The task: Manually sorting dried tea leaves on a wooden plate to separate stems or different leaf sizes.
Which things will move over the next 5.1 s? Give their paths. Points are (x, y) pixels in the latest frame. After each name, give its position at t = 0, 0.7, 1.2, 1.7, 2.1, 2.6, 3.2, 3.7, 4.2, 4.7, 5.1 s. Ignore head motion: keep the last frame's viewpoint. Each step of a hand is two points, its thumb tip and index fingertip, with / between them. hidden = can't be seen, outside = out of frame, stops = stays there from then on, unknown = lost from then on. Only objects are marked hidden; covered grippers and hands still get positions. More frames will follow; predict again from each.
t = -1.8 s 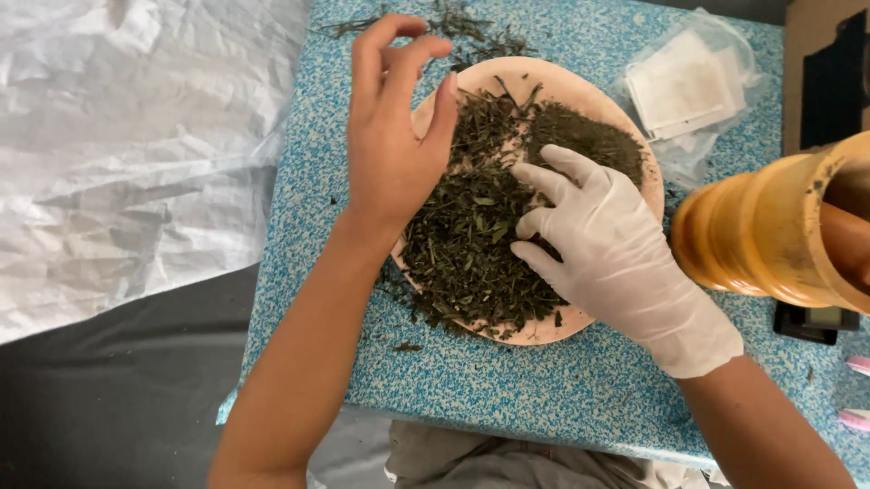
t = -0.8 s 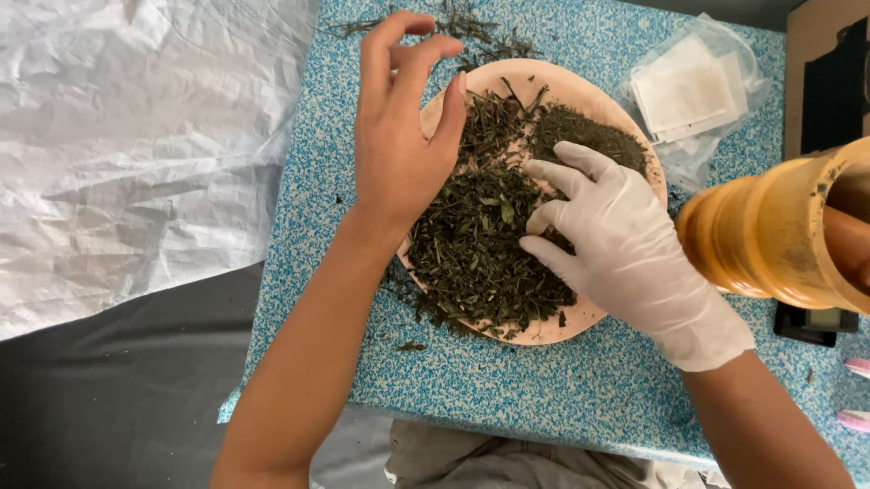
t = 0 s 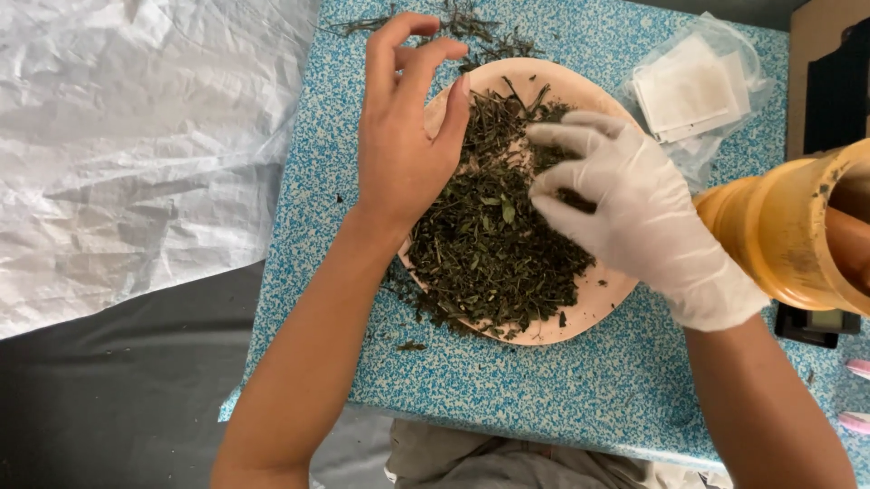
right hand: (535, 197)/(538, 198) (569, 279)/(568, 262) (563, 262)/(575, 271) (564, 262)/(571, 265) (566, 258)/(576, 269) (544, 188)/(554, 198) (569, 289)/(581, 283) (565, 300)/(575, 295) (575, 289)/(578, 286) (534, 146)/(537, 129) (558, 296)/(543, 293)

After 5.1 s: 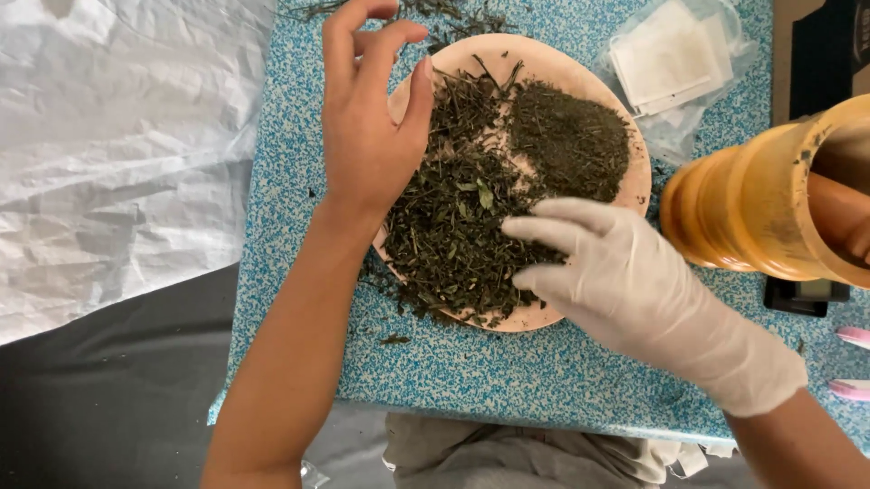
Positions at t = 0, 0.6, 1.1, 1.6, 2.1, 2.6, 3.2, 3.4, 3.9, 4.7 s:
right hand: (541, 281)/(525, 279) (526, 264)/(506, 265) (518, 252)/(525, 254) (500, 107)/(503, 66) (552, 248)/(542, 244) (532, 209)/(541, 202) (545, 261)/(532, 264) (539, 255)/(532, 263) (541, 255)/(552, 262) (495, 160)/(499, 152)

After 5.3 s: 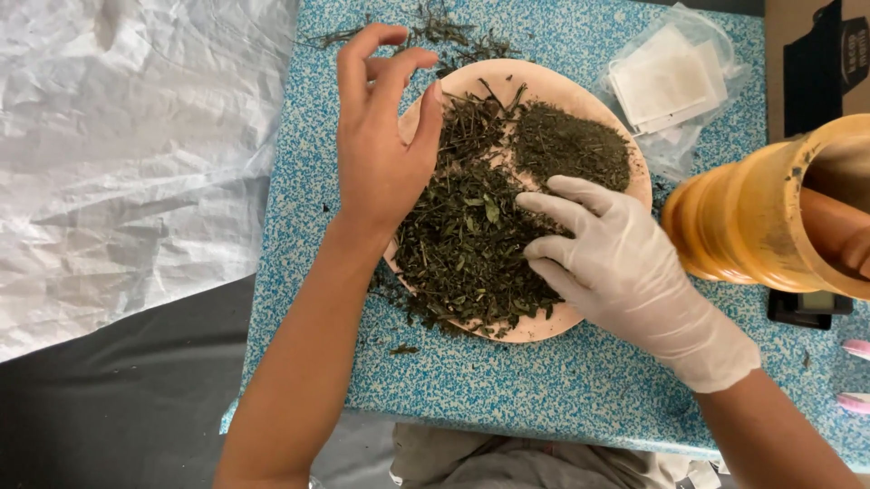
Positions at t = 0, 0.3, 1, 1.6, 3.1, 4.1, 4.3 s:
right hand: (531, 252)/(535, 253) (542, 254)/(546, 261) (531, 223)/(538, 219) (545, 271)/(553, 284) (580, 245)/(582, 231) (516, 309)/(513, 225) (524, 284)/(512, 255)

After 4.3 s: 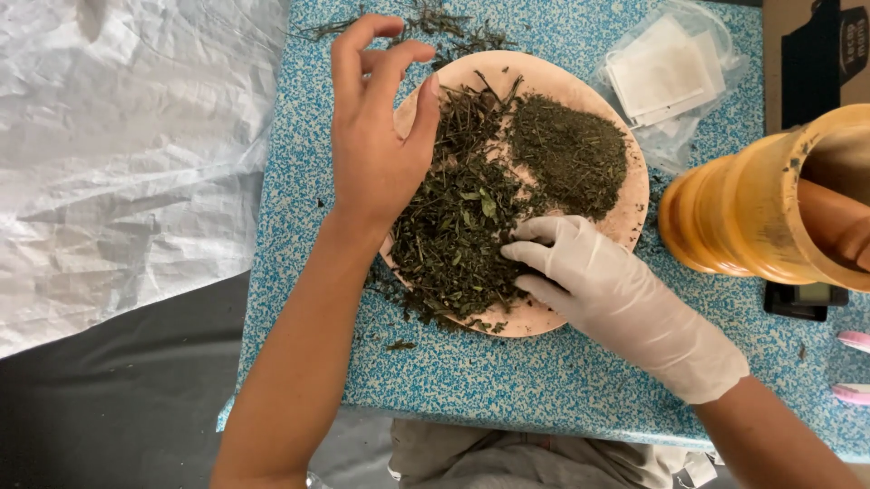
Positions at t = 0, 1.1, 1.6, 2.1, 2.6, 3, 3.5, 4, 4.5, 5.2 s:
clump of dried tea leaves: hidden (537, 262) (537, 262) (537, 262) (537, 262) (537, 262) (537, 262) (537, 262) (537, 262) (513, 273)
right hand: (519, 280)/(507, 250) (547, 264)/(550, 252) (561, 249)/(566, 250) (555, 240)/(561, 230) (558, 272)/(568, 269) (573, 264)/(585, 264) (559, 259)/(564, 248) (558, 267)/(567, 264) (549, 222)/(558, 225) (510, 293)/(494, 245)

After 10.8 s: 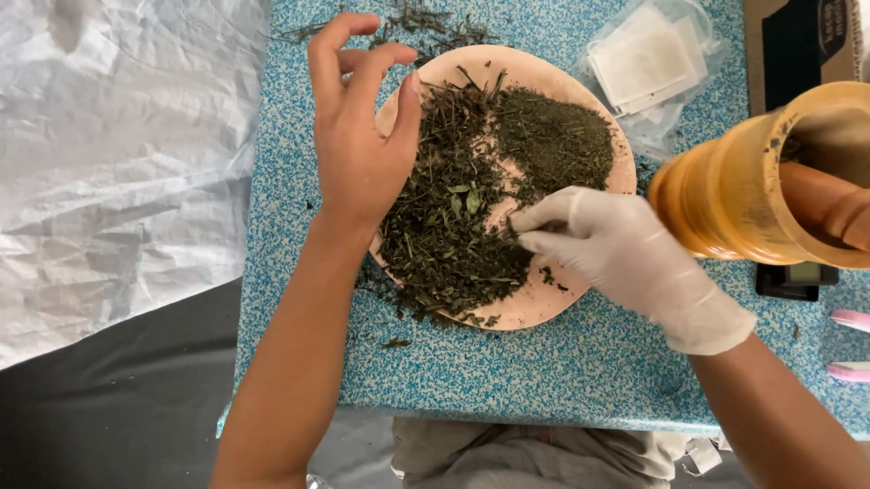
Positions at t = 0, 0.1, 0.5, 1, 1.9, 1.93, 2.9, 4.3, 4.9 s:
round wooden plate of tea leaves: (500, 187) (500, 187) (500, 187) (500, 187) (500, 187) (500, 187) (500, 187) (428, 176) (442, 176)
left hand: (411, 74)/(414, 64) (412, 75)/(415, 63) (411, 74)/(414, 65) (411, 74)/(414, 63) (411, 76)/(414, 65) (411, 76)/(414, 65) (428, 75)/(426, 63) (423, 118)/(443, 78) (425, 96)/(423, 91)
right hand: (524, 243)/(512, 228) (539, 240)/(528, 224) (561, 246)/(542, 222) (519, 288)/(499, 244) (547, 267)/(506, 253) (544, 268)/(506, 254) (844, 104)/(842, 129) (500, 208)/(515, 132) (477, 124)/(477, 84)

